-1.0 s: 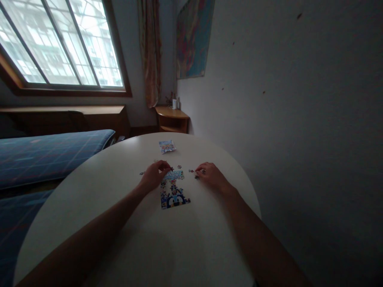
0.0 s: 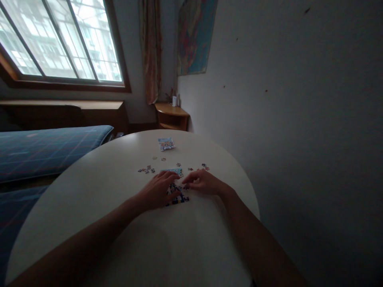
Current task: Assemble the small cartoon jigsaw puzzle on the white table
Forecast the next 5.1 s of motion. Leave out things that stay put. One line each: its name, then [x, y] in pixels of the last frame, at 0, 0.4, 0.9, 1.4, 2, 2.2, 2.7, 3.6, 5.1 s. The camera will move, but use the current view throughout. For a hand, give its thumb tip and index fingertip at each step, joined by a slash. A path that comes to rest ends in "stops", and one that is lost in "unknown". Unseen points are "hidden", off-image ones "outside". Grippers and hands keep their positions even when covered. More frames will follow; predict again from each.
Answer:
small dark jigsaw piece: [184, 187] [184, 188] [182, 187] [183, 190] [185, 193] stops
left hand: [178, 193]/[181, 180] [179, 198]/[181, 188] stops
right hand: [187, 187]/[182, 185] [186, 189]/[182, 187] [184, 188]/[179, 188] [186, 191]/[182, 189] [185, 196]/[186, 195] [186, 195]/[188, 195] [185, 196]/[187, 194] [205, 172]/[200, 169] [196, 182]/[196, 178]

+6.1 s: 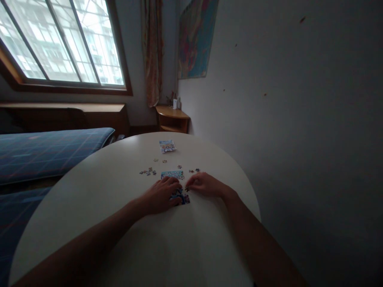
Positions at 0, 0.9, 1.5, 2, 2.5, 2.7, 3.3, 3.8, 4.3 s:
left hand: [179, 200]/[183, 190] [180, 200]/[184, 189] [179, 199]/[183, 189] [180, 199]/[183, 189] [180, 200]/[183, 190] [180, 200]/[182, 190] [181, 200]/[182, 191] [187, 199]/[182, 190] [187, 200]/[182, 190]
right hand: [189, 188]/[187, 189] [187, 190]/[183, 189] [188, 190]/[182, 188] [186, 190]/[181, 183] stops

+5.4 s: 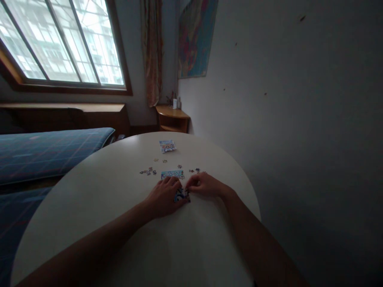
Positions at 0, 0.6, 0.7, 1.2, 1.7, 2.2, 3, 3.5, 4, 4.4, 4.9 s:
right hand: [190, 190]/[186, 190] [188, 187]/[188, 187] [188, 188]/[188, 188] [187, 187]/[184, 187] [185, 190]/[184, 190] [207, 171]/[207, 169] [207, 172]/[206, 171] [204, 174]/[206, 173] [206, 173]/[206, 171] [199, 171]/[200, 169] [198, 174]/[198, 172]

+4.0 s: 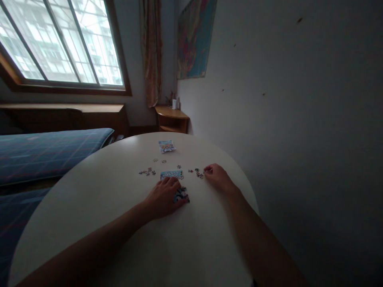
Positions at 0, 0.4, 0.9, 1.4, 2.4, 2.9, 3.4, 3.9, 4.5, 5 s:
left hand: [186, 200]/[181, 190] [186, 200]/[181, 190] [186, 200]/[181, 190] [187, 199]/[181, 189] [176, 187]/[178, 183] [146, 171]/[146, 168] [143, 171]/[142, 169] [140, 173]/[143, 170] [141, 173]/[144, 170] [154, 172]/[153, 172]
right hand: [205, 173]/[205, 171] [198, 172]/[199, 170] [197, 174]/[197, 172] [197, 177]/[198, 175] [199, 173]/[198, 172] [191, 170]/[189, 170] [179, 169]/[179, 166] [180, 170]/[179, 166] [180, 170]/[180, 167] [183, 167]/[183, 167]

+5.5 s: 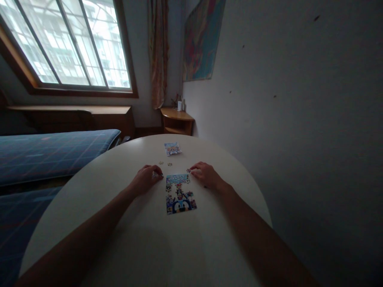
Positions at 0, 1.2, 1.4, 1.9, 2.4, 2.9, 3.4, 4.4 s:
small bluish jigsaw piece: [160, 176] [177, 176] [179, 177] [188, 181] [188, 183] [188, 183] [188, 185] hidden
left hand: [161, 177]/[161, 175] [176, 175]/[172, 172] [176, 176]/[173, 174] [181, 193]/[188, 184] [182, 198]/[189, 186] [183, 201]/[190, 187] [185, 204]/[190, 188] [181, 184]/[185, 179]
right hand: [192, 173]/[190, 171] [177, 179]/[177, 174] [180, 182]/[178, 177] [190, 185]/[188, 180] [190, 186]/[188, 182] [190, 185]/[187, 183] [191, 187]/[189, 186] unknown

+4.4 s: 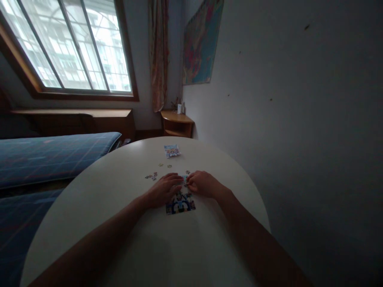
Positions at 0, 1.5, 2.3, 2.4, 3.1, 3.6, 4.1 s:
small yellowish jigsaw piece: [161, 165] [164, 167] [173, 182] [172, 181] [172, 185] [174, 185] [175, 182]
left hand: [180, 185]/[184, 181] [165, 170]/[166, 172] [171, 184]/[173, 185] [170, 183]/[172, 183] [167, 190]/[172, 186] [168, 196]/[177, 189] [169, 195]/[176, 188]

